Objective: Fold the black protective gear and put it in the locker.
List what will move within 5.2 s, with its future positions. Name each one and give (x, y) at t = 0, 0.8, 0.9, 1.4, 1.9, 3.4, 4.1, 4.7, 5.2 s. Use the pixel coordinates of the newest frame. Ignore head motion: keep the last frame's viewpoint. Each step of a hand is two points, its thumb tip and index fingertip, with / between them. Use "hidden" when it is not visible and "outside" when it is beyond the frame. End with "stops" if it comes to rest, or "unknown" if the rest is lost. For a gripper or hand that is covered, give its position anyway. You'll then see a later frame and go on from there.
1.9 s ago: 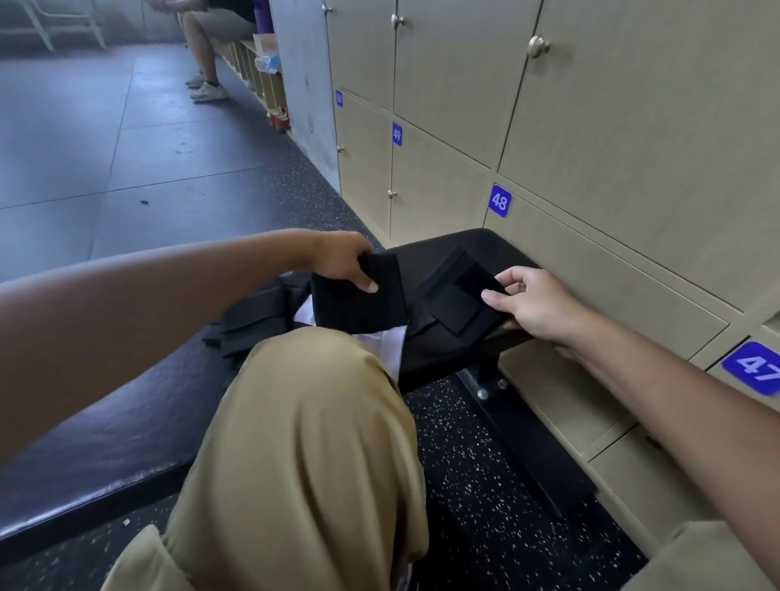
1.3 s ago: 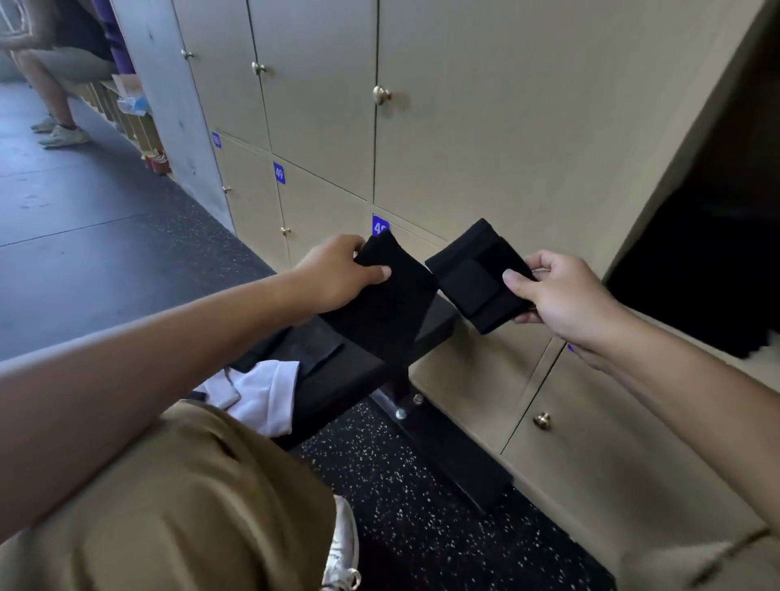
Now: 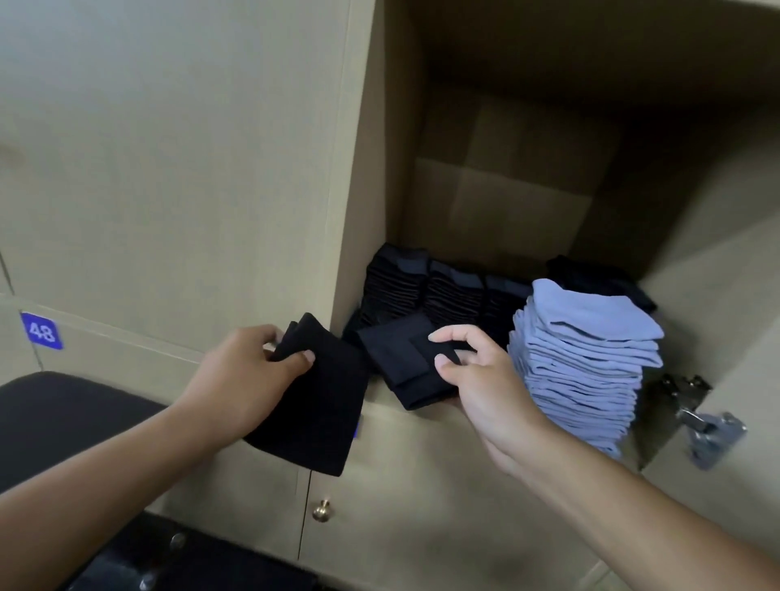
black wrist wrap with velcro tab: (409, 358) (425, 249) (424, 244) (399, 248) (403, 256) stops
folded black support sleeve: (312, 396) (318, 405) (321, 411) (308, 408) (306, 405) (435, 348) (439, 320) (456, 298) (562, 241)
left hand: (314, 350)/(301, 365) (330, 350)/(313, 369) (332, 354)/(315, 372) (323, 352)/(310, 367) (323, 352)/(308, 367) (454, 395)/(457, 342) (400, 310)/(400, 329) (433, 327)/(418, 275) (441, 330)/(435, 306)
right hand: (436, 359)/(428, 340) (454, 248)/(439, 234) (451, 247)/(436, 232) (418, 255)/(410, 239) (415, 253)/(411, 251) (444, 325)/(441, 307) (472, 306)/(484, 291) (470, 307)/(466, 275) (597, 238)/(578, 216)

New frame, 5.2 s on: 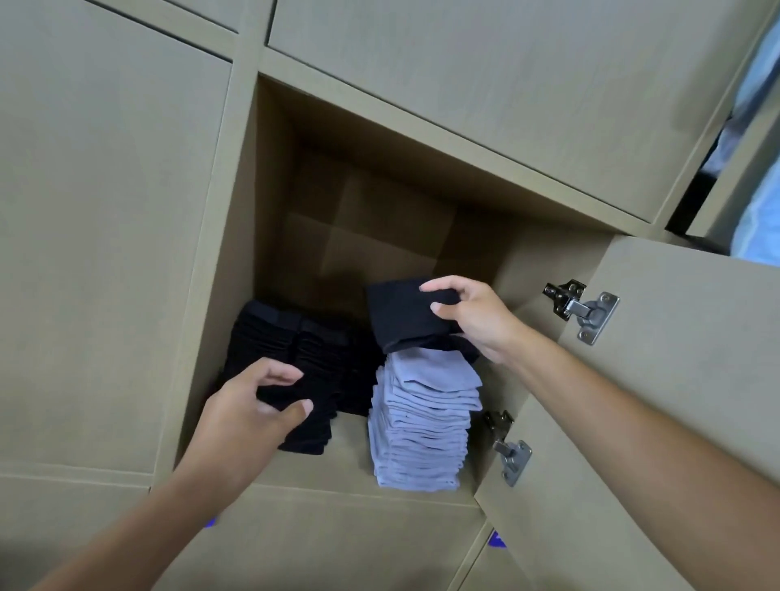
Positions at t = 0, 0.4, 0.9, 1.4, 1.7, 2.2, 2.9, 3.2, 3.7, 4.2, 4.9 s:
folded black support sleeve: (411, 313) (453, 301) (446, 312) (444, 321) (441, 324) (423, 327) (433, 346) (440, 360) stops
left hand: (310, 401)/(304, 378) (317, 405)/(313, 383) (318, 413)/(318, 395) (317, 416)/(316, 401) (313, 420)/(312, 406) (311, 425)/(310, 415) (270, 435)/(268, 429) (240, 444)/(233, 449) (133, 492)/(115, 492) outside unknown
right hand: (435, 310)/(422, 292) (475, 298)/(462, 283) (468, 313)/(452, 294) (465, 323)/(453, 307) (459, 321)/(457, 306) (421, 316)/(423, 315) (397, 324)/(397, 332) (358, 358)/(351, 371) (227, 480)/(215, 476) outside/(27, 564) unknown

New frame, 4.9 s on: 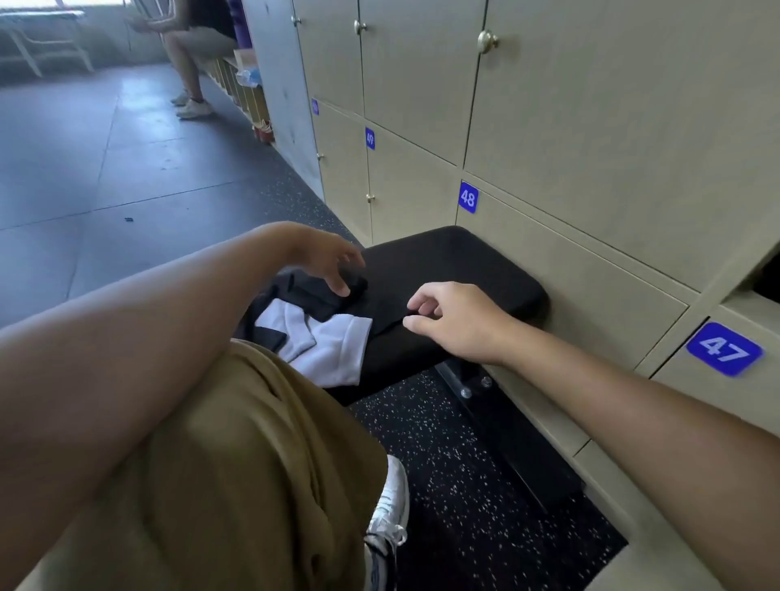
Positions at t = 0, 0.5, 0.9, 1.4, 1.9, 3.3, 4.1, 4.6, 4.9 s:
narrow black strap: (390, 320) (390, 320) (391, 306) (451, 291) (563, 282) outside outside outside outside
black wrist wrap with velcro tab: (327, 290) (324, 292) (326, 289) (351, 251) (438, 258) (736, 271) outside outside outside
left hand: (345, 295)/(360, 267) (329, 300)/(340, 267) (330, 303)/(339, 275) (365, 259)/(365, 240) (447, 251)/(440, 234) (704, 278)/(726, 259) outside outside outside
right hand: (403, 318)/(408, 310) (385, 301)/(412, 285) (399, 295)/(418, 283) (471, 266)/(487, 260) (583, 242)/(593, 237) (746, 292)/outside outside outside outside

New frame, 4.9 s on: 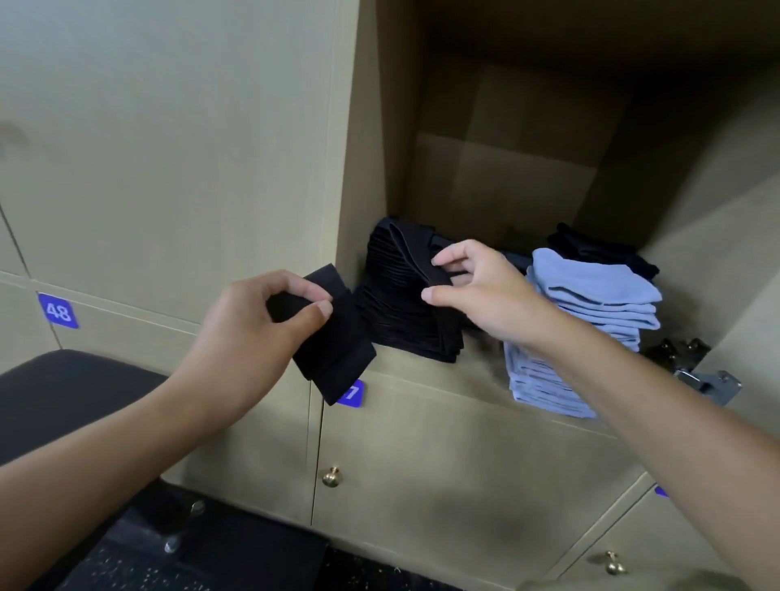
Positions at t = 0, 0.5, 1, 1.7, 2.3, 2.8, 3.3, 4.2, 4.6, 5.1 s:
narrow black strap: (433, 280) (393, 284) (404, 298) (404, 298) (404, 298) (404, 298) (404, 298) (404, 298) hidden hidden
black wrist wrap with velcro tab: (327, 334) (305, 345) (289, 351) (315, 315) (398, 304) (475, 216) (459, 234) (456, 246) (455, 254) hidden
left hand: (326, 301)/(328, 305) (308, 305)/(312, 316) (296, 320)/(298, 319) (319, 318)/(307, 288) (354, 325)/(342, 317) (351, 336)/(350, 330) (356, 340)/(353, 336) (301, 350)/(304, 333) (231, 361)/(225, 360) (28, 445)/(27, 423)
right hand: (417, 294)/(429, 263) (424, 309)/(408, 281) (414, 320)/(401, 293) (379, 285)/(352, 311) (412, 302)/(407, 288) (493, 221)/(482, 203) (480, 233)/(467, 226) (441, 232)/(431, 238) (340, 338)/(333, 349) (169, 428)/(184, 430)

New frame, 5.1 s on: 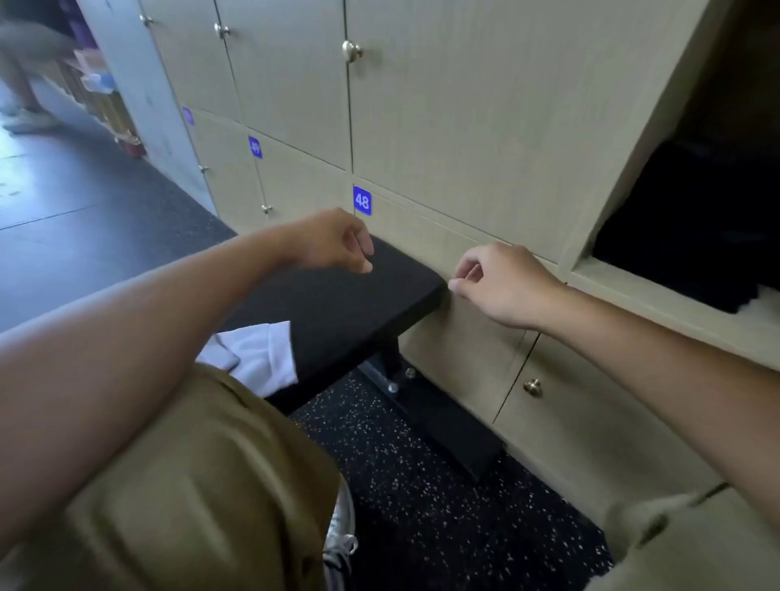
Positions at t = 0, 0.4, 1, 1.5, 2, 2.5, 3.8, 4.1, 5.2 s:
bunch of black wrist wraps: hidden (95, 363) (95, 363) (90, 360) (57, 366) (64, 305) (287, 267) (294, 281) (448, 254)
black wrist wrap with velcro tab: hidden hidden hidden hidden hidden (97, 411) (97, 411) (114, 420) (390, 250)
white support sleeve: (252, 356) (252, 356) (252, 356) (252, 356) (222, 362) (278, 337) (298, 339) stops
left hand: (368, 269)/(366, 257) (260, 303)/(261, 284) (178, 348)/(183, 304) (120, 392)/(140, 313) (119, 382)/(122, 342) (121, 306)/(132, 281) (207, 299)/(199, 296) (182, 404)/(161, 353) (398, 219)/(390, 217)
right hand: (449, 282)/(456, 287) (376, 298)/(381, 299) (269, 335)/(280, 314) (259, 335)/(270, 313) (222, 374)/(197, 358) (283, 344)/(260, 331) (307, 258)/(309, 250) (307, 269)/(316, 255) (450, 227)/(450, 216)

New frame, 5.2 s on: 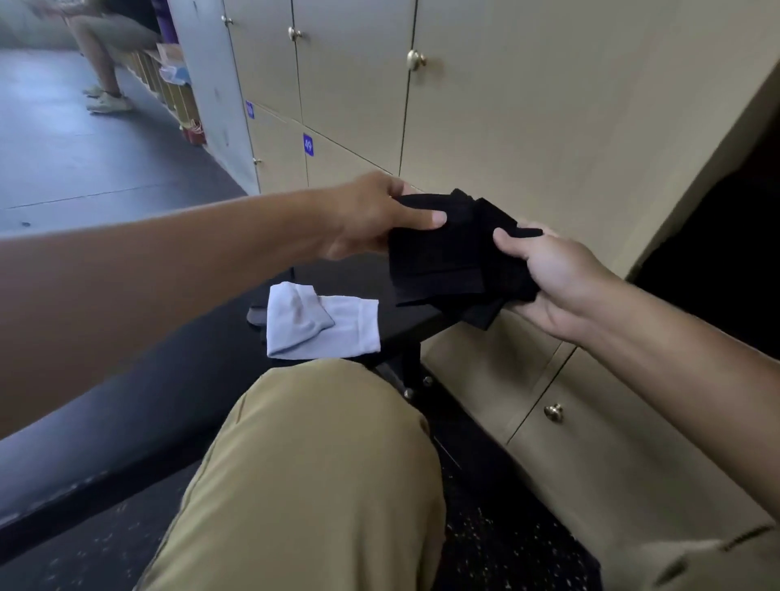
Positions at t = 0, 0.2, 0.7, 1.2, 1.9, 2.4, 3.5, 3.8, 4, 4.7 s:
bunch of black wrist wraps: (487, 262) (535, 263) (635, 244) (689, 280) (713, 299) (693, 315) (746, 286) (758, 293) (772, 287) (756, 313)
black wrist wrap with velcro tab: (435, 249) (495, 248) (634, 225) (713, 235) (775, 261) outside outside outside outside outside
left hand: (440, 224)/(432, 221) (497, 224)/(479, 218) (621, 193)/(606, 224) (669, 234)/(689, 253) (685, 225)/(754, 276) (714, 289)/(703, 288) (761, 250)/(757, 241) (775, 262)/(753, 246) (775, 262)/(756, 250) (762, 303)/(743, 287)
right hand: (490, 237)/(491, 227) (535, 216)/(529, 222) (632, 222)/(663, 193) (707, 228)/(747, 183) (754, 253)/(753, 253) outside outside outside outside outside

